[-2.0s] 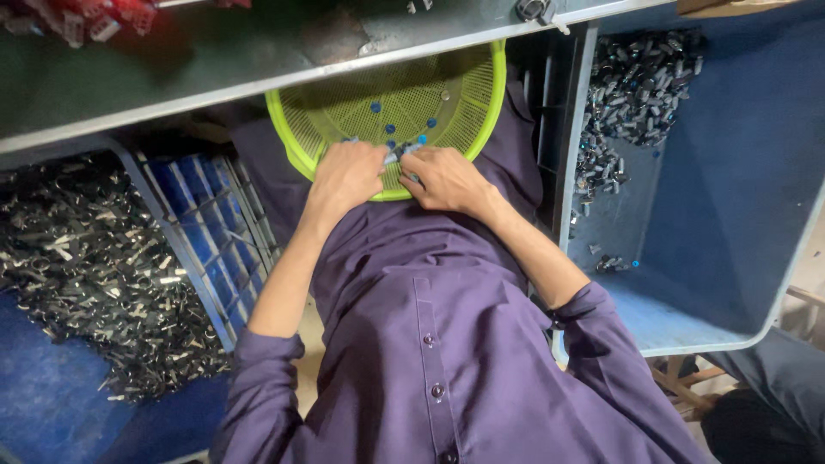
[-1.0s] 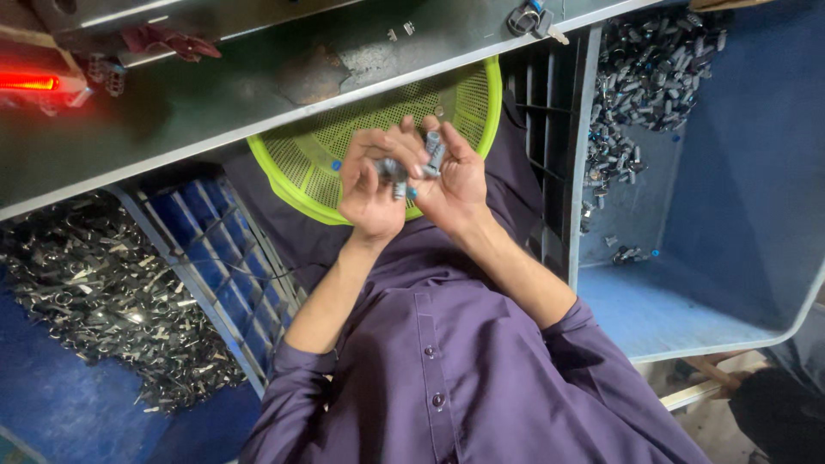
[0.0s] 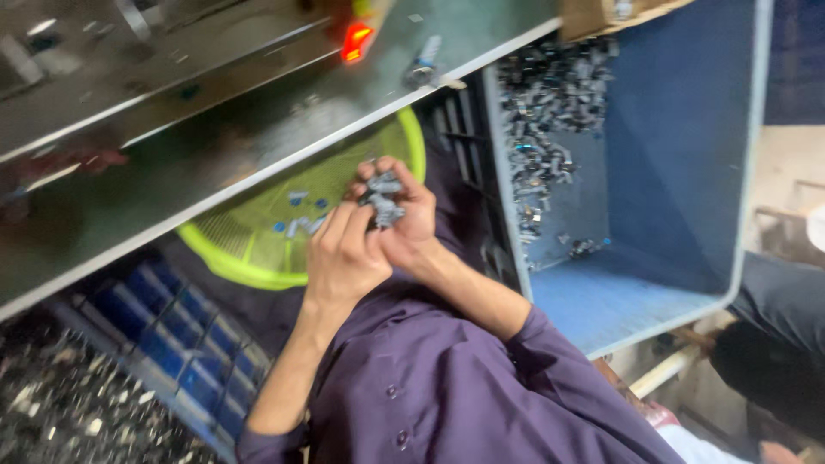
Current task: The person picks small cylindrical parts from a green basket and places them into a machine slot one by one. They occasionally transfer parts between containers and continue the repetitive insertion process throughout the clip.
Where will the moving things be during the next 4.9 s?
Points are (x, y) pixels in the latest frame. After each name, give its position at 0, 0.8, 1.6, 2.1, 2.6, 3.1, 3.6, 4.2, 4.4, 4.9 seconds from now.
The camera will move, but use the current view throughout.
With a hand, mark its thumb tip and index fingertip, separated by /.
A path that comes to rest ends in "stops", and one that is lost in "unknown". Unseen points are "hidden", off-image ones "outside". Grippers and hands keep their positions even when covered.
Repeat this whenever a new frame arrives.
few gray lock cylinders: hidden hidden (329, 215) (329, 215) (329, 215) (336, 216) (332, 223) (311, 225) (319, 213) (350, 230)
gray lock cylinder with blue cap: hidden hidden hidden hidden hidden hidden (316, 245) (301, 239) (307, 243) (345, 260)
left hand: (372, 229)/(370, 213) (368, 230)/(371, 223) (267, 223)/(266, 205) (277, 245)/(279, 228) (302, 220)/(304, 205) (318, 236)/(322, 220) (311, 252)/(310, 236) (298, 240)/(292, 228) (308, 242)/(297, 232) (355, 257)/(344, 247)
right hand: (399, 164)/(385, 172) (394, 165)/(388, 173) outside unknown

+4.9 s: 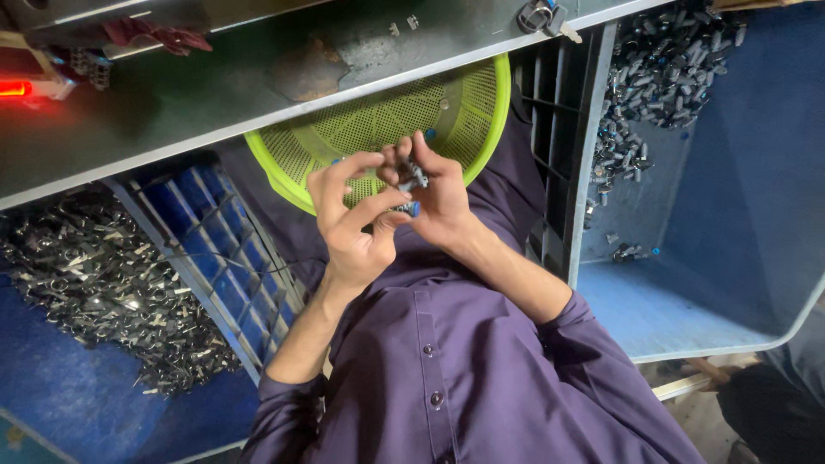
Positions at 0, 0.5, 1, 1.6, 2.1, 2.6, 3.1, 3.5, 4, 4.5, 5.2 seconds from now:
green plastic mesh basket: (379, 131) (379, 131) (379, 131) (379, 131) (379, 131) (379, 131) (379, 131) (377, 132) (486, 191) outside outside
few gray lock cylinders: (414, 178) hidden hidden hidden (662, 96) hidden hidden hidden hidden hidden hidden
gray lock cylinder with blue cap: (406, 208) (408, 202) (414, 203) (408, 189) (354, 190) (450, 180) hidden hidden hidden outside outside
gray lock cylinder: hidden hidden hidden hidden hidden hidden (409, 157) (403, 163) (391, 174) (373, 191) (347, 204)
left hand: (417, 207)/(408, 194) (420, 202)/(409, 180) (429, 210)/(419, 194) (399, 174)/(418, 184) (361, 189)/(367, 177) (465, 182)/(478, 169) (655, 126)/(709, 88) (421, 156)/(413, 148) (486, 260)/(494, 256) (374, 179)/(376, 181) (341, 184)/(350, 183)
right hand: (421, 134)/(402, 154) (416, 189)/(399, 184) (423, 198)/(401, 181) (412, 191)/(404, 183) (681, 65)/(649, 74) outside (514, 170)/(526, 147) (478, 109)/(456, 91) (574, 270)/(556, 266) outside outside

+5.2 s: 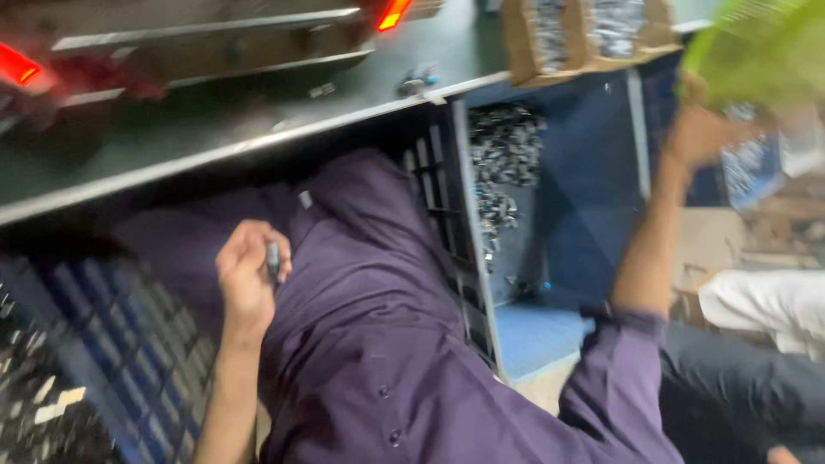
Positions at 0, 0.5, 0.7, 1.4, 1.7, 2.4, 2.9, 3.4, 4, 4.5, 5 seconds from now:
green plastic mesh basket: (761, 49) (537, 244) (404, 265) (307, 195) stops
gray lock cylinder with blue cap: (429, 75) (429, 75) (429, 75) (429, 75) (429, 75) (429, 75) (429, 75) (429, 75) (431, 89) (417, 155) (409, 156)
gray lock cylinder: (273, 258) (273, 215) (273, 201) (193, 265) (279, 243) (319, 235) (417, 179) hidden hidden hidden hidden
black-headed key: hidden hidden hidden hidden hidden (294, 236) (288, 238) (224, 284) hidden hidden hidden
left hand: (268, 235)/(276, 235) (313, 203)/(313, 190) (278, 206)/(279, 193) (219, 251)/(211, 236) (302, 233)/(297, 221) (329, 234)/(326, 217) (327, 238)/(322, 224) (254, 270)/(246, 262) (189, 268)/(202, 272) (401, 337)/(411, 316) (402, 350)/(412, 317)
right hand: (700, 68)/outside (594, 312)/(614, 295) (501, 280)/(483, 273) (368, 235)/(367, 193) (371, 228)/(374, 192) (350, 238)/(352, 219) (438, 181)/(430, 181) (525, 102)/(516, 97) (429, 98)/(435, 82) (415, 180)/(425, 155) (395, 161)/(421, 153)

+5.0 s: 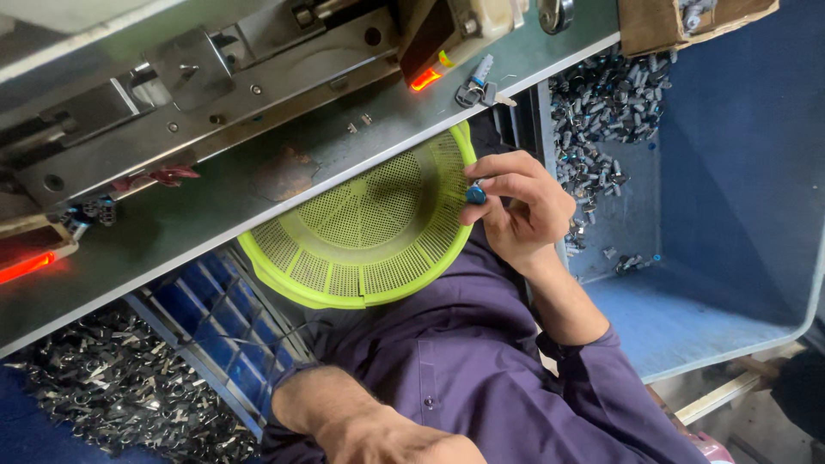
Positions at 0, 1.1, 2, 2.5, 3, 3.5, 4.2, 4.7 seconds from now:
gray lock cylinder with blue cap: (476, 193) (453, 222) (253, 310) (315, 274) (358, 286) (373, 290) (401, 272) (403, 255)
left hand: outside (450, 297)/(420, 260) (238, 327)/(231, 315) (302, 282)/(304, 274) (334, 290)/(352, 278) (380, 309)/(357, 267) (405, 278)/(385, 269) (397, 253)/(388, 255)
right hand: (461, 187)/(493, 178) (456, 222)/(455, 207) (424, 222)/(434, 211) (405, 238)/(420, 228) (374, 299)/(383, 270) (387, 277)/(396, 280) (406, 266)/(407, 254) (418, 261)/(403, 240)

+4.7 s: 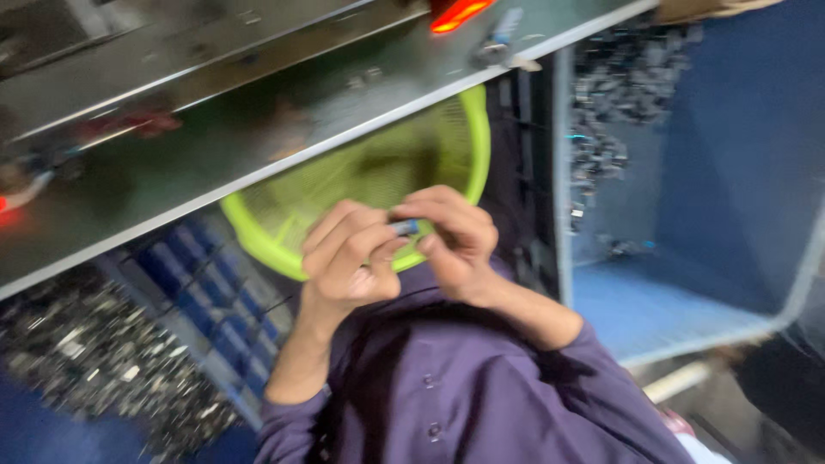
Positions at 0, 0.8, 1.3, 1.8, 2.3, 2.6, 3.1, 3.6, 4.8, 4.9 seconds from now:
gray lock cylinder with blue cap: (405, 228) (502, 194) (587, 184) hidden hidden hidden hidden hidden hidden hidden
small blue cap: hidden (508, 187) (598, 156) (582, 143) hidden hidden hidden hidden hidden hidden
left hand: (397, 226)/(388, 227) (487, 195)/(495, 196) (573, 180)/(577, 173) outside (416, 263)/(421, 216) (382, 248)/(406, 211) (412, 274)/(418, 213) (551, 143)/(585, 144) (521, 151)/(556, 91) (523, 150)/(554, 91)
right hand: (419, 236)/(404, 212) (520, 181)/(494, 187) (597, 165)/(604, 153) (578, 145)/(595, 136) (608, 149)/(629, 144) (564, 212)/(582, 205) (565, 244)/(554, 296) (554, 238)/(539, 246) (576, 136)/(558, 124) (596, 115)/(572, 108)

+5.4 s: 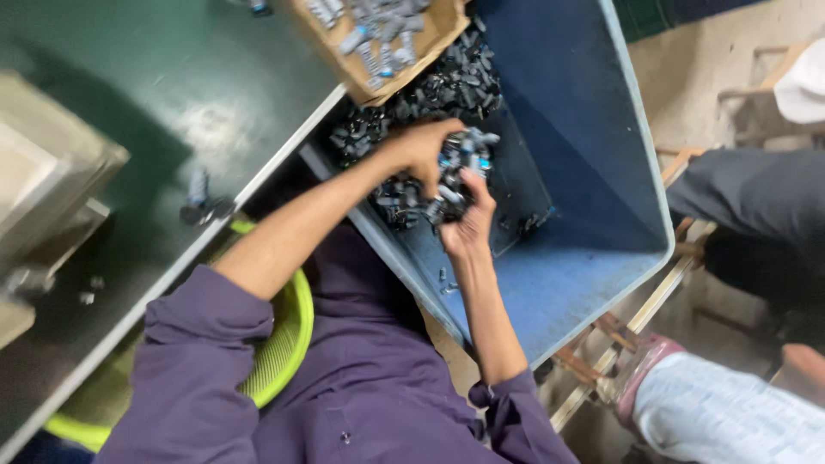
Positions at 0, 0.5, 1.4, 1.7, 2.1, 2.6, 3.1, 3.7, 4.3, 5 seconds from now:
large handful of lock cylinders with keys: (460, 168) (346, 312) (196, 326) (196, 326) (196, 326) (196, 326) (196, 326) (196, 326) hidden hidden
large handful of lock cylinders with keys: hidden hidden hidden (423, 140) (415, 137) (407, 134) (412, 131) (512, 189) (198, 339) (200, 329)
left hand: (432, 197)/(466, 130) (286, 409)/(298, 320) (449, 149)/(466, 119) (382, 106)/(387, 78) (376, 111)/(382, 76) (365, 129)/(375, 85) (369, 130)/(384, 76) (459, 198)/(532, 150) (216, 371)/(129, 350) (321, 348)/(328, 318)
right hand: (464, 170)/(458, 157) (345, 386)/(350, 287) (428, 174)/(505, 124) (414, 167)/(472, 99) (391, 160)/(445, 106) (378, 152)/(433, 101) (384, 151)/(439, 97) (460, 227)/(549, 174) (261, 352)/(206, 296) (406, 192)/(428, 163)

